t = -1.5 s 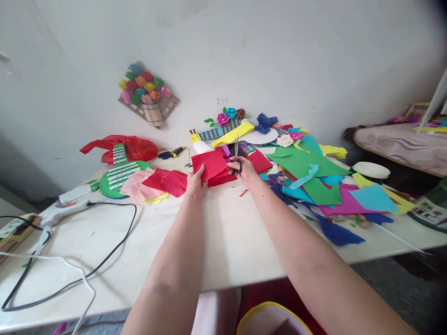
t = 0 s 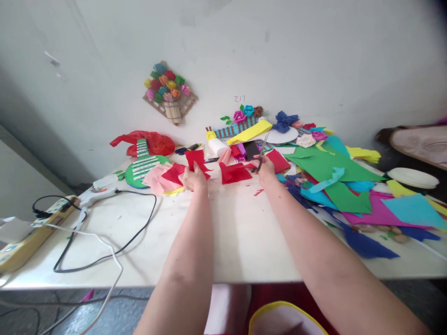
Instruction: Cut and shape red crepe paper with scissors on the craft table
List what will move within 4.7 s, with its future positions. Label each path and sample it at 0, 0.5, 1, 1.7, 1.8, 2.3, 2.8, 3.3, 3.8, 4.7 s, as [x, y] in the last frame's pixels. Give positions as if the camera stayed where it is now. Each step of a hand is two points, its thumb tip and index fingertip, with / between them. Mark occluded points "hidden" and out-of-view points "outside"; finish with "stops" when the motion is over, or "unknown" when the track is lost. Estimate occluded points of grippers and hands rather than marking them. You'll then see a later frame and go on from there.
black-handled scissors: [261, 158] [259, 158] [259, 157] [259, 158] [259, 157] [254, 154] [253, 162] [259, 165] [259, 170] [260, 172]
red crepe paper piece: [197, 162] [198, 172] [192, 176] stops
red crepe paper piece: [235, 173] [235, 173] [235, 173] [235, 173] [237, 172] [238, 167] [232, 164] [227, 163] [223, 162] [223, 163]
left hand: [195, 165]/[195, 168] [192, 166]/[179, 163] [215, 167]/[216, 169] [214, 162]/[216, 167] [221, 160]/[223, 169] [229, 169]/[228, 161] [222, 167]/[221, 161] [216, 167]/[214, 158] [213, 168]/[210, 159] [212, 169]/[209, 159]
right hand: [253, 162]/[256, 157] [251, 162]/[254, 157] [250, 161]/[254, 157] [250, 160]/[253, 157] [250, 160]/[252, 156] [246, 161]/[248, 156] [247, 165]/[249, 166] [255, 169]/[262, 169] [258, 172]/[263, 169] [263, 174]/[261, 171]

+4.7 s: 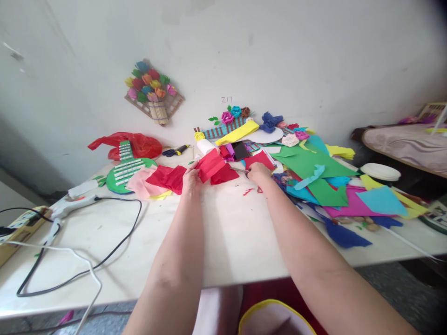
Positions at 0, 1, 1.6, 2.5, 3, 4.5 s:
red crepe paper piece: [210, 165] [209, 165] [206, 168] [203, 188] hidden [206, 186]
red crepe paper piece: [225, 175] [220, 175] [222, 173] [223, 171] [221, 167] [224, 165]
left hand: [201, 171]/[197, 160] [199, 172]/[196, 161] [197, 172]/[194, 162] [210, 168]/[212, 165] unknown
right hand: [251, 174]/[249, 171] [222, 185]/[218, 183] [229, 174]/[225, 170] [227, 168]/[229, 172] [230, 160]/[231, 163] [236, 171]/[231, 160]

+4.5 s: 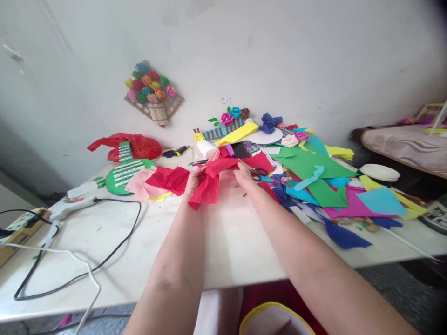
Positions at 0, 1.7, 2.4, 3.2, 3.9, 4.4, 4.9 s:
red crepe paper piece: [205, 187] [200, 188] [203, 184] [201, 178] [208, 179] [220, 184] [214, 180]
red crepe paper piece: [223, 166] [215, 161] [224, 160] [241, 151] [251, 161] stops
left hand: [206, 168]/[209, 165] [202, 167]/[205, 164] [201, 168]/[203, 166] [195, 166]/[197, 163] [201, 166]/[203, 165] [203, 167]/[204, 164] [202, 170]/[196, 171]
right hand: [236, 172]/[230, 161] [223, 168]/[219, 173] [234, 167]/[231, 170] [237, 166]/[235, 158] [215, 174]/[218, 182] [224, 177]/[221, 175] [224, 171]/[228, 173]

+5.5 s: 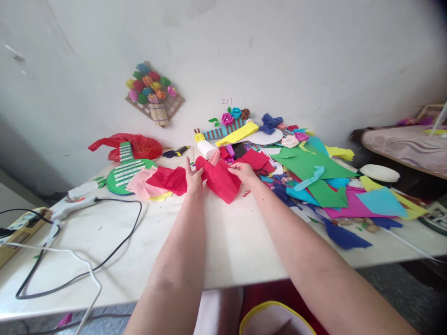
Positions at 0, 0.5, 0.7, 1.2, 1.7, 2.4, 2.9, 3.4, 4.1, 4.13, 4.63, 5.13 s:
red crepe paper piece: [219, 180] [221, 189] [222, 190] [219, 180] [224, 188] [220, 180] [216, 177] [211, 175] [210, 174] [210, 174] [216, 179] [219, 185]
left hand: [204, 169]/[191, 157] [209, 164]/[214, 167] [221, 172]/[219, 175] [209, 165]/[210, 167] [213, 166]/[217, 170] [211, 166]/[211, 171] [206, 165]/[206, 170] [199, 165]/[199, 170] [197, 164]/[200, 163] [198, 164]/[201, 164] [205, 168]/[204, 169] unknown
right hand: [228, 169]/[228, 170] [222, 178]/[221, 178] [223, 177]/[221, 178] [224, 170]/[224, 170] [222, 175]/[226, 177] [227, 170]/[229, 170] [230, 164]/[230, 177] [225, 172]/[231, 181] [226, 164]/[221, 172] [227, 163]/[221, 171] [225, 170]/[227, 172] [226, 174]/[232, 177]

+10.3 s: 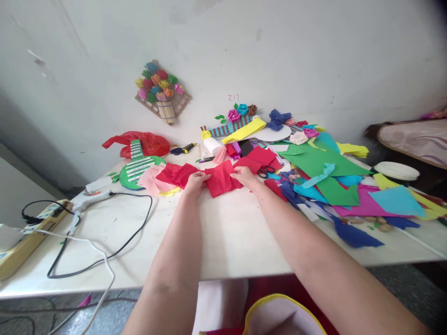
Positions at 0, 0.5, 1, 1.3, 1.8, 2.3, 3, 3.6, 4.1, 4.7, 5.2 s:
right hand: [230, 174]/[236, 176] [229, 173]/[237, 176] [229, 173]/[237, 176] [229, 174]/[237, 177] [229, 174]/[235, 177] [229, 175]/[236, 177] [228, 174]/[236, 177] [228, 174]/[236, 177] [228, 175]/[236, 178] [228, 177]/[229, 172] [229, 179]/[228, 171]

